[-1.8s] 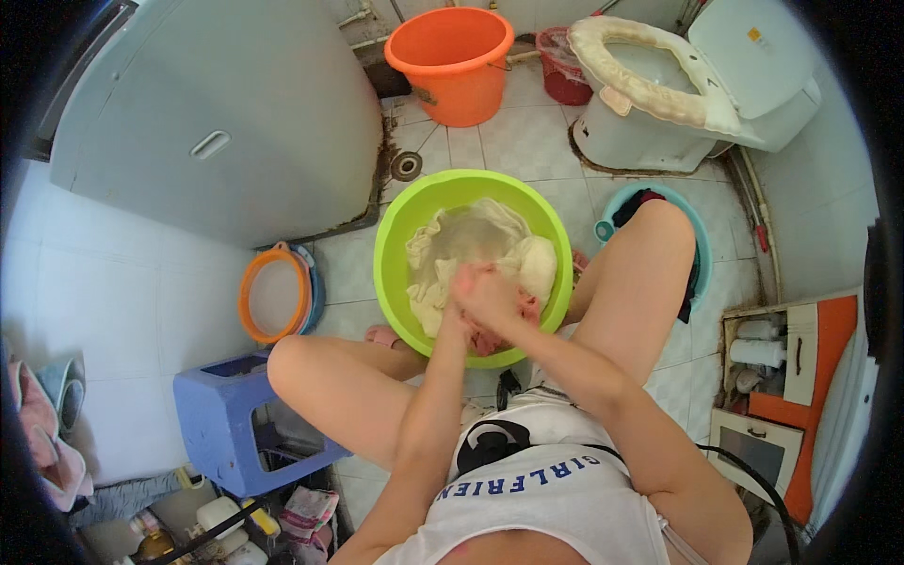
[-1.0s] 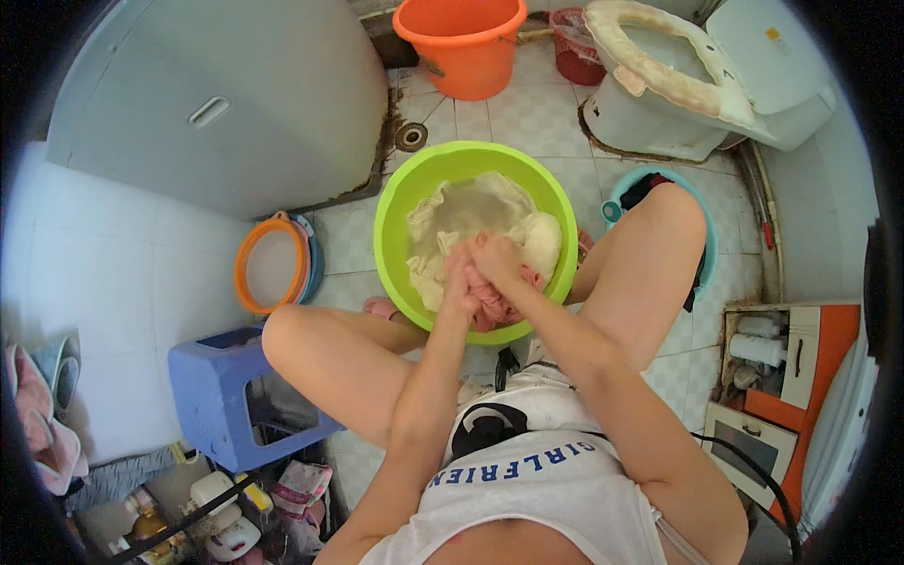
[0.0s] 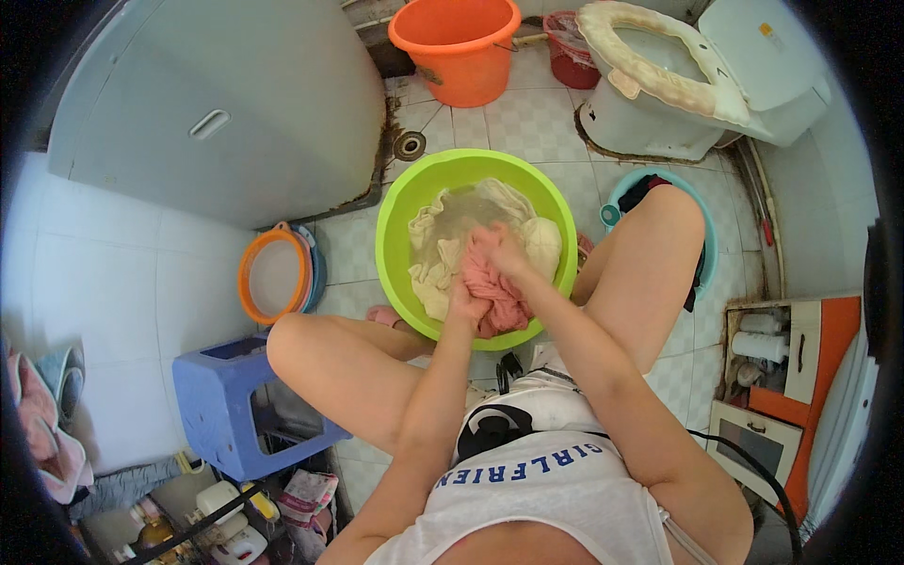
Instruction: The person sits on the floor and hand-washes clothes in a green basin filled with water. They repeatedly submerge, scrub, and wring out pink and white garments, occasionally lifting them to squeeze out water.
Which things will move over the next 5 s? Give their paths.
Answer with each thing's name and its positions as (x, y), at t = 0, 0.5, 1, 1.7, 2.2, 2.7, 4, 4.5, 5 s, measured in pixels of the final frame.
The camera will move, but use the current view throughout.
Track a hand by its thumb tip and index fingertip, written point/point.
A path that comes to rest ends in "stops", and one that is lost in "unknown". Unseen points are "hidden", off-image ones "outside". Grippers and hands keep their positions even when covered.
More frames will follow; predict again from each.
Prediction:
pink garment: (493, 291) (495, 309) (493, 290) (500, 280) (501, 304) (491, 292) (492, 287) (467, 255) (484, 282)
left hand: (459, 261)/(481, 251) (466, 249)/(482, 248) (463, 245)/(481, 240) (456, 239)/(484, 238) (471, 251)/(484, 251) (446, 238)/(465, 234) (454, 249)/(465, 246) (403, 218)/(405, 213) (470, 248)/(463, 221)
right hand: (485, 240)/(483, 233) (475, 251)/(490, 253) (485, 251)/(484, 240) (505, 221)/(509, 229) (474, 253)/(483, 259) (475, 254)/(482, 241) (497, 233)/(505, 216) (471, 186)/(474, 179) (475, 236)/(483, 211)

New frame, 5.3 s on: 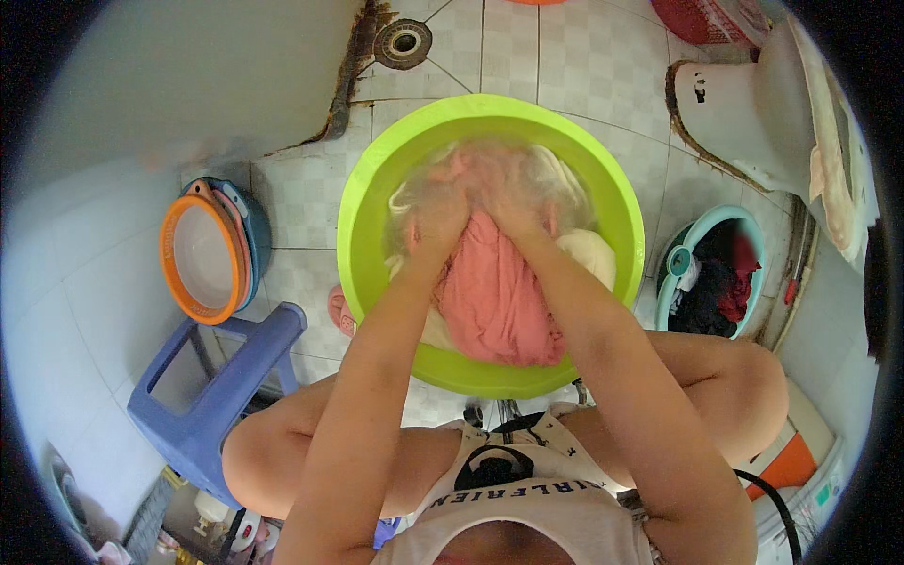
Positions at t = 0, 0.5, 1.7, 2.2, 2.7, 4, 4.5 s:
pink garment: (490, 282) (477, 291) (485, 261) (479, 288) (519, 290) (527, 426) (484, 288)
left hand: (459, 202)/(455, 188) (438, 196)/(431, 185) (473, 228)/(453, 202) (458, 183)/(447, 181) (434, 233)/(471, 230) (381, 306)/(389, 285) (391, 263)/(427, 250)
right hand: (479, 178)/(487, 159) (464, 212)/(469, 198) (483, 233)/(498, 198) (475, 183)/(479, 170) (440, 278)/(444, 258) (454, 494)/(406, 407) (455, 379)/(461, 356)

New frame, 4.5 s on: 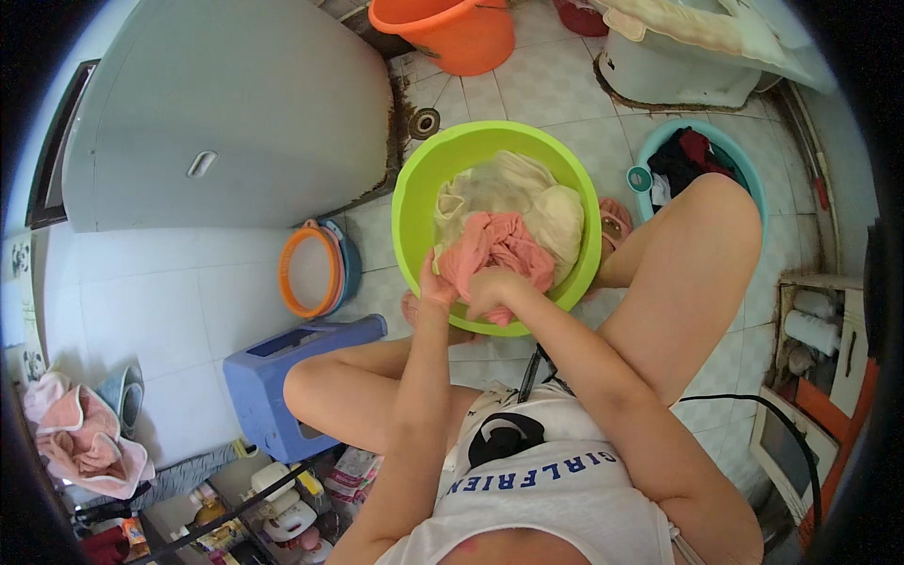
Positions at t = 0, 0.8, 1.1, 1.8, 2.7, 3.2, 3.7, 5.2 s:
pink garment: (496, 253) (461, 253) (429, 243) (496, 250) (499, 239) (503, 240) (492, 234) (451, 248)
left hand: (431, 248)/(459, 243) (414, 221)/(428, 210) (363, 217)/(374, 199) (484, 217)/(483, 221) (465, 196)/(477, 193) (473, 176)/(486, 174) (462, 190)/(477, 192) (400, 202)/(407, 192)
right hand: (477, 318)/(485, 305) (461, 331)/(472, 311) (448, 333)/(458, 305) (514, 213)/(516, 179) (506, 186)/(515, 174) (497, 184)/(504, 167) (505, 223)/(522, 231) (471, 302)/(451, 276)

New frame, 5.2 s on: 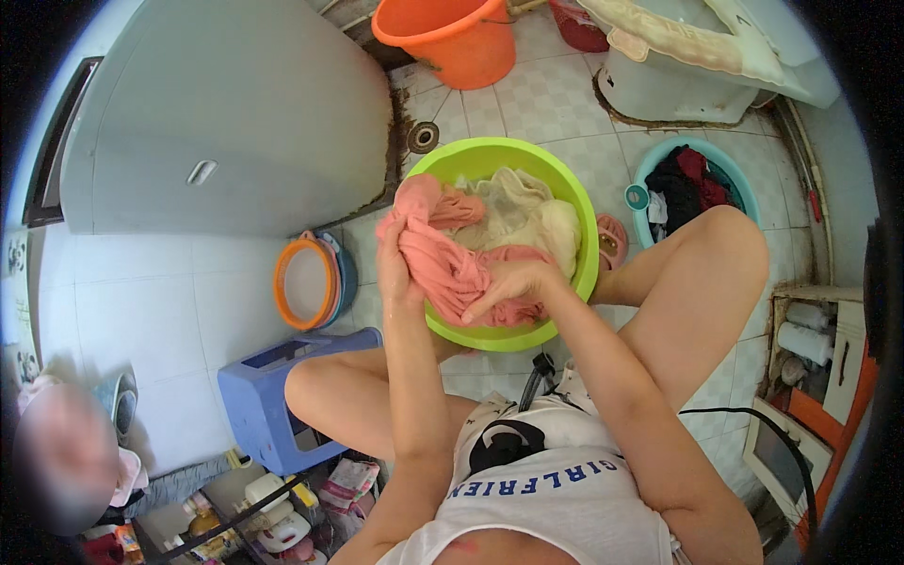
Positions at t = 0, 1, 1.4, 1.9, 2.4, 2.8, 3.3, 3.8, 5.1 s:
pink garment: (452, 266) (509, 270) (482, 252) (504, 261) (486, 250) (505, 256) (497, 268) (497, 265) (494, 257)
left hand: (402, 219)/(408, 209) (492, 219)/(477, 217) (465, 196)/(480, 197) (493, 228)/(483, 219) (474, 200)/(491, 199) (498, 228)/(487, 225) (472, 205)/(483, 205) (471, 235)/(484, 233) (446, 240)/(448, 236)
right hand: (471, 319)/(450, 292) (500, 219)/(514, 201) (469, 240)/(481, 223) (499, 230)/(514, 200) (458, 244)/(473, 230) (499, 221)/(517, 203) (485, 236)/(492, 224) (490, 234)/(504, 223) (509, 216)/(514, 189)

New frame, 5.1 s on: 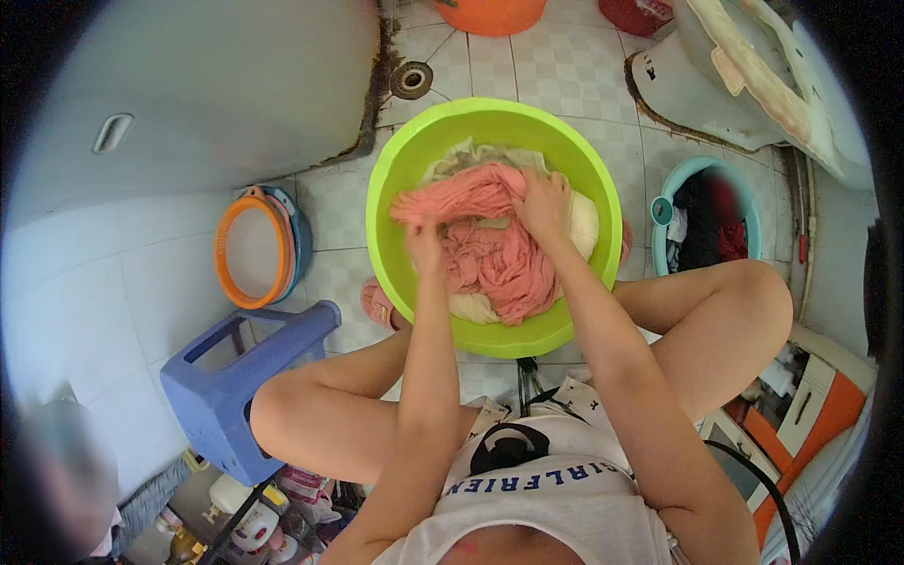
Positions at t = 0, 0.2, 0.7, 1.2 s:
left hand: (432, 213)/(431, 206) (475, 224)/(462, 220) (471, 164)/(477, 173) (446, 199)/(452, 195)
right hand: (513, 195)/(523, 165) (506, 220)/(506, 181) (489, 170)/(503, 159) (502, 186)/(520, 174)

